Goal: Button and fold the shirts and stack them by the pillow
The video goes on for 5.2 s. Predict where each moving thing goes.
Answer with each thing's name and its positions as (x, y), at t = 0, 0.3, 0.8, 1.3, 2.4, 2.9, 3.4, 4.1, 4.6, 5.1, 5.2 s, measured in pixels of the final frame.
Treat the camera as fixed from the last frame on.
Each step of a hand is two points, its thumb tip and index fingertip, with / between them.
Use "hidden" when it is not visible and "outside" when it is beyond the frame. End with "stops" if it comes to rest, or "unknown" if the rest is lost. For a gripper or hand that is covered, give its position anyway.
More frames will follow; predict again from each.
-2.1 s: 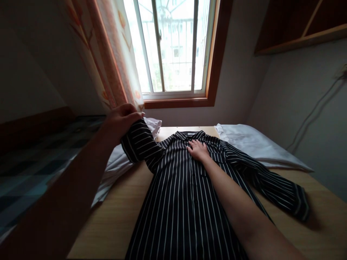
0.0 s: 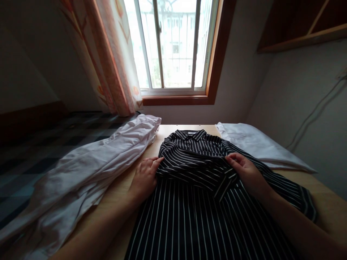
left hand: (153, 174)/(163, 159) (155, 176)/(164, 159) (169, 185)/(171, 168) (168, 156)/(170, 155) (168, 141)/(167, 138) (161, 138)/(160, 133) (159, 135)/(164, 131) (173, 150)/(170, 144) (175, 160)/(170, 150) (172, 146)/(171, 141) (173, 146)/(171, 141)
right hand: (226, 157)/(226, 160) (219, 172)/(217, 168) (219, 179)/(218, 172) (217, 181)/(218, 178) (213, 173)/(210, 169) (214, 174)/(207, 174) (207, 177)/(201, 172) (210, 174)/(208, 162) (212, 186)/(210, 174) (202, 148)/(199, 145) (199, 148)/(200, 144)

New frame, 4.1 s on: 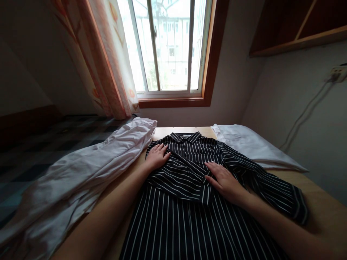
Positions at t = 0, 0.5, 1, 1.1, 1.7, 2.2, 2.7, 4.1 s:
left hand: (170, 154)/(167, 147) (171, 163)/(166, 153) (169, 149)/(167, 144) (169, 149)/(168, 144) (173, 149)/(169, 143) (173, 148)/(169, 142) (175, 147)/(171, 140) (166, 165)/(159, 156)
right hand: (206, 177)/(204, 164) (208, 188)/(206, 177) (198, 150)/(195, 147) (196, 150)/(196, 146) (197, 146)/(202, 143) (199, 144)/(202, 140) (201, 142)/(203, 138) (198, 141)/(198, 140)

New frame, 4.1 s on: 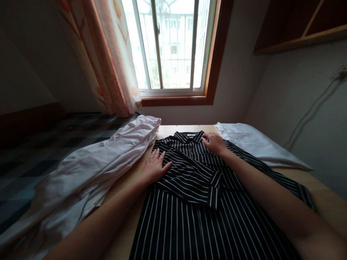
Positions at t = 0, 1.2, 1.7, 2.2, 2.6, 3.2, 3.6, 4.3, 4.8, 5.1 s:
left hand: (171, 162)/(163, 153) (173, 166)/(171, 156) (174, 166)/(171, 156) (173, 166)/(172, 156) (172, 166)/(171, 157) (176, 168)/(169, 169) (175, 165)/(169, 170) (179, 166)/(173, 170) stops
right hand: (203, 139)/(202, 138) (225, 170)/(227, 170) (273, 175)/(276, 175) unknown

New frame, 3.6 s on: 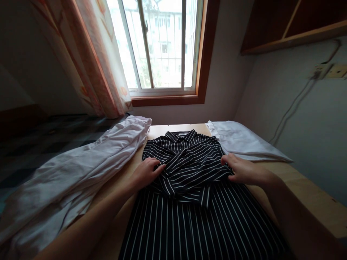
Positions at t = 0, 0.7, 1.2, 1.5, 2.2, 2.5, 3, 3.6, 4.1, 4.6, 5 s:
left hand: (166, 165)/(160, 172) (170, 167)/(164, 171) (170, 168)/(165, 173) (170, 168)/(165, 173) (170, 171)/(163, 180) (166, 173)/(164, 171) (181, 192)/(183, 172) (183, 195)/(183, 172) stops
right hand: (232, 177)/(223, 168) (238, 176)/(231, 175) (239, 179)/(236, 179) (223, 155)/(218, 154) (210, 156)/(209, 149) (213, 156)/(210, 150) (210, 155)/(209, 149) (205, 148)/(209, 142) (203, 147)/(203, 139) (184, 175)/(183, 163) (189, 167)/(189, 158)

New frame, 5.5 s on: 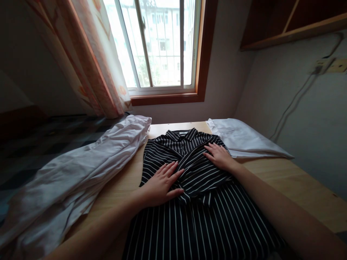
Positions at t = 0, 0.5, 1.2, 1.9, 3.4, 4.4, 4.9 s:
black shirt with white stripes: (187, 181) (187, 181) (187, 181) (187, 181) (186, 179) (189, 182) (186, 168)
left hand: (184, 192)/(184, 171) (183, 192)/(188, 171) (192, 210)/(203, 192) (192, 210)/(200, 189) (160, 141)/(157, 136) (165, 142)/(160, 144) (155, 109)/(154, 105)
right hand: (204, 153)/(205, 146) (210, 149)/(210, 143) (199, 158)/(198, 150) (206, 152)/(204, 147) (203, 138)/(202, 134) (207, 130)/(204, 127) (207, 108)/(206, 106)

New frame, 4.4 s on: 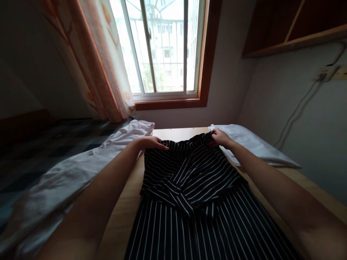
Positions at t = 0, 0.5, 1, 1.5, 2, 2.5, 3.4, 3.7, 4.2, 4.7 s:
black shirt with white stripes: (191, 191) (189, 175) (194, 185) (197, 190) (189, 174) (190, 170) (189, 172) (188, 173) (189, 174) (189, 177)
left hand: (168, 148)/(163, 150) (159, 115)/(157, 111) (160, 146)/(160, 142) (154, 196)/(163, 184) (154, 174)/(161, 164) (155, 172)/(161, 163) (173, 169)/(165, 171) (169, 172)/(166, 170) (163, 169)/(163, 170) (161, 194)/(164, 184)
right hand: (210, 136)/(207, 133) (210, 114)/(209, 112) (224, 138)/(225, 137) (240, 190)/(231, 182) (225, 173)/(217, 167) (226, 172)/(216, 164) (210, 161)/(216, 163) (212, 165)/(215, 164) (217, 162)/(219, 159) (222, 189)/(214, 180)

